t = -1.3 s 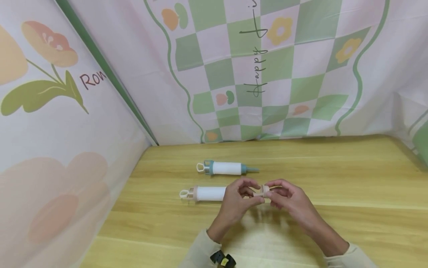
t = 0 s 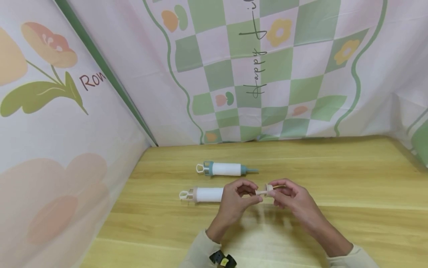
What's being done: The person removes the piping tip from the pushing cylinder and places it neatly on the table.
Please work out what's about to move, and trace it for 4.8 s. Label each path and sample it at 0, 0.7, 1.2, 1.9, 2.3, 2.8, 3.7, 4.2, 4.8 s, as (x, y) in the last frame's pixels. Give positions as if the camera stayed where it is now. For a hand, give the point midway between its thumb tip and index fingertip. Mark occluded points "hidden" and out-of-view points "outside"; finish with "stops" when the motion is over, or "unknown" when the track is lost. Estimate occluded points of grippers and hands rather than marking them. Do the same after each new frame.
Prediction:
pink piping tip: (262, 193) (264, 192) (267, 190) (270, 188) (272, 189) (276, 189) (277, 196) stops
pink collar ring: (270, 191) (271, 190) (277, 188) (288, 186) (294, 186) (300, 189) (298, 195) (301, 197) (301, 197)
left hand: (269, 194) (271, 192) (272, 191) (273, 188) (275, 190) (280, 191) (282, 198) stops
right hand: (279, 188) (281, 187) (286, 185) (298, 183) (302, 183) (307, 187) (305, 195) stops

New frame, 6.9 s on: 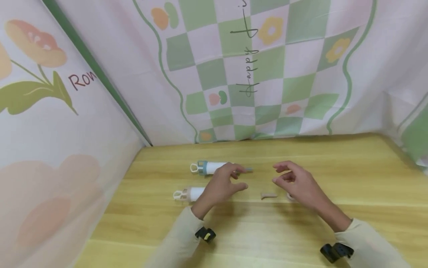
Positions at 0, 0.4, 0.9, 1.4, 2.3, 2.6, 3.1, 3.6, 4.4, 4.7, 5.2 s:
left hand: (256, 179) (241, 174) (227, 168) (214, 163) (197, 162) (195, 163) (200, 166) (206, 164) (211, 165) (212, 166) (214, 168)
right hand: (282, 172) (278, 170) (276, 166) (274, 161) (271, 160) (268, 163) (261, 166) (257, 166) (251, 166) (250, 167) (248, 169)

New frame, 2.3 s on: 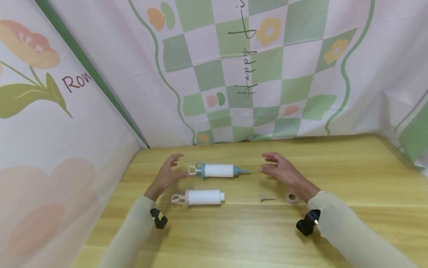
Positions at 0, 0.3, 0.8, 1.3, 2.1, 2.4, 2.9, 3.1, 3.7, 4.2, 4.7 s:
left hand: (195, 164) (193, 165) (199, 168) (204, 166) (209, 167) (210, 168) (212, 170) (213, 171) (213, 172) (213, 169) (216, 168)
right hand: (270, 161) (267, 164) (260, 167) (256, 167) (250, 167) (249, 168) (247, 171) (246, 172) (246, 171) (247, 168) (251, 166)

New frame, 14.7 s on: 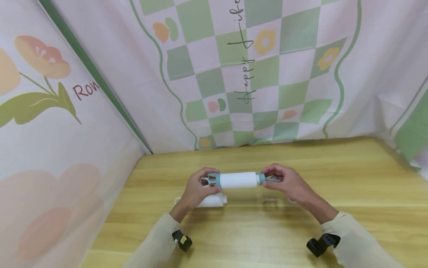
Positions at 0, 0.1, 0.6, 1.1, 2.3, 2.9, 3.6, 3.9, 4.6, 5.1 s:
blue and white piping cylinder: (234, 180) (234, 180) (233, 179) (229, 177) (209, 161) (211, 166) (211, 171) stops
blue piping tip with collar: (263, 179) (264, 179) (265, 176) (268, 174) (264, 171) (266, 169) (266, 169) stops
left hand: (229, 180) (228, 180) (228, 179) (224, 177) (206, 163) (208, 167) (209, 172) (209, 171) (201, 167) (202, 165)
right hand: (271, 178) (271, 179) (273, 176) (275, 174) (271, 170) (274, 168) (274, 169) stops

